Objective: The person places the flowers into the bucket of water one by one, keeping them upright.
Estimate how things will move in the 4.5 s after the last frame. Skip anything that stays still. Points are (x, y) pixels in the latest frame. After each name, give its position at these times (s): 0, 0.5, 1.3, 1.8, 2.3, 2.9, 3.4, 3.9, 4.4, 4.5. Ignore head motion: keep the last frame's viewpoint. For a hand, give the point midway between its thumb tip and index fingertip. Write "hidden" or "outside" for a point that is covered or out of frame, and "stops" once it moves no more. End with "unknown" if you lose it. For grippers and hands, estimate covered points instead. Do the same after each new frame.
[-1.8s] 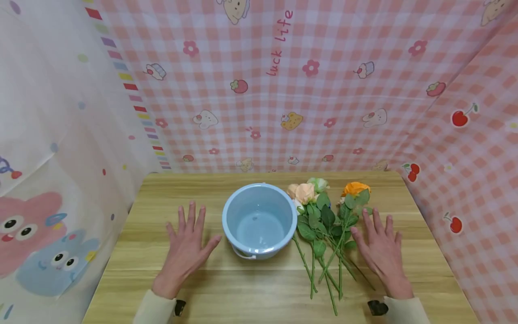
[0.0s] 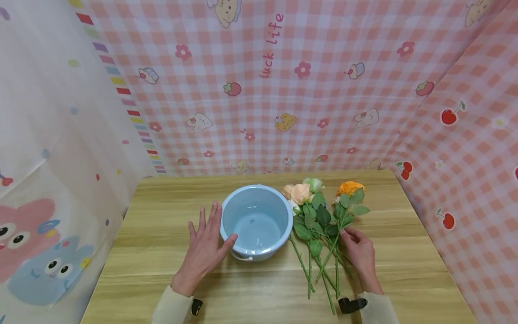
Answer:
orange rose: (342, 215) (342, 216) (343, 215) (349, 209) (352, 202) (350, 191) (345, 179) (334, 168) (313, 159) (307, 156)
right hand: (338, 226) (336, 227) (336, 227) (341, 223) (343, 217) (340, 210) (335, 202) (324, 192) (306, 183) (300, 181)

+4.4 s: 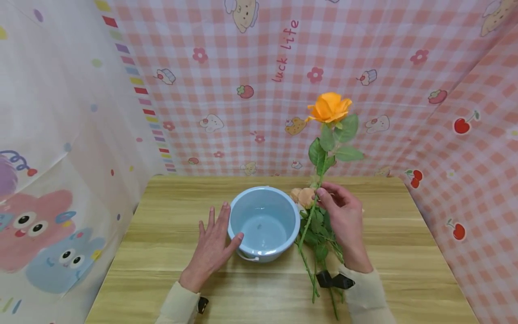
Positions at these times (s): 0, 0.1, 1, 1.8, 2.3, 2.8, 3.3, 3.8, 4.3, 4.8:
orange rose: (323, 162) (317, 159) (284, 164) (264, 185) (257, 190) (251, 193) (249, 194) stops
right hand: (315, 186) (310, 184) (279, 186) (263, 202) (258, 206) (255, 207) stops

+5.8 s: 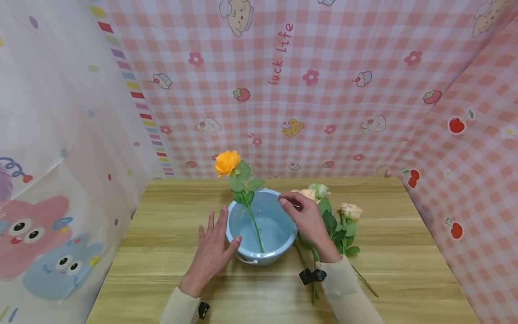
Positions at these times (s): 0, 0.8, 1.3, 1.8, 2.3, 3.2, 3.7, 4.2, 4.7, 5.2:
white rose: (329, 231) (329, 231) (329, 231) (329, 231) (329, 231) (326, 233) (327, 230) (328, 225) (326, 216) (321, 202)
right hand: (278, 197) (324, 214) (337, 229) (344, 242) (342, 251) (341, 256) (342, 253) (343, 246) (338, 238) (333, 227)

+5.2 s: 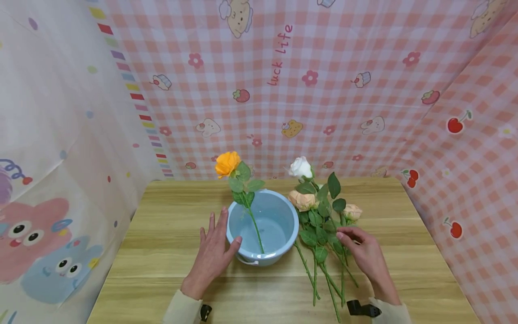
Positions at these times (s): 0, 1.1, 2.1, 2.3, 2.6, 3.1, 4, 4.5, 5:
white rose: (321, 202) (308, 170) (281, 152) (276, 155) (271, 161) (261, 174) (241, 191) (239, 194) (239, 195)
right hand: (333, 227) (311, 200) (284, 189) (279, 190) (273, 195) (263, 205) (253, 214) (251, 217) (252, 220)

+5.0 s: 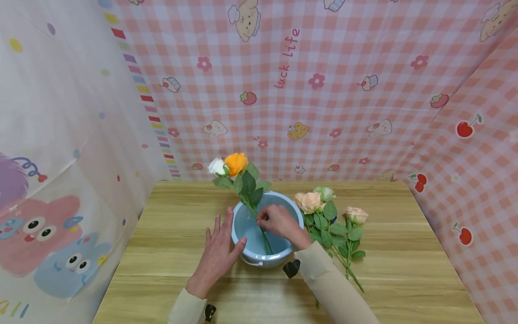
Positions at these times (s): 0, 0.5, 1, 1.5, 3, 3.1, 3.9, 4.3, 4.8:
white rose: (244, 196) (244, 199) (244, 200) (247, 206) stops
right hand: (257, 221) (257, 224) (257, 225) (259, 217) (305, 218) (309, 220) (333, 234) (338, 240) (341, 247)

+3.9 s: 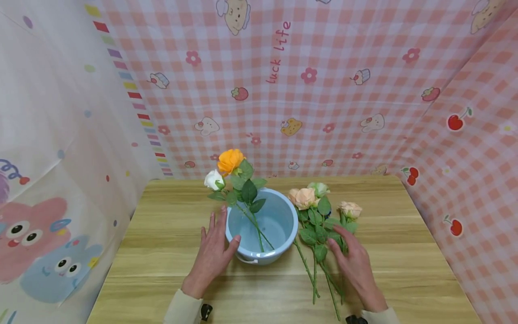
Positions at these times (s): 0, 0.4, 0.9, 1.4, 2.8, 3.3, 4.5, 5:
peach rose: (317, 224) (317, 224) (317, 224) (317, 224) (322, 221) (327, 215) (324, 200) (317, 193)
right hand: (327, 230) (333, 235) (335, 242) (333, 247) (334, 248) (338, 240) (332, 227) (325, 221)

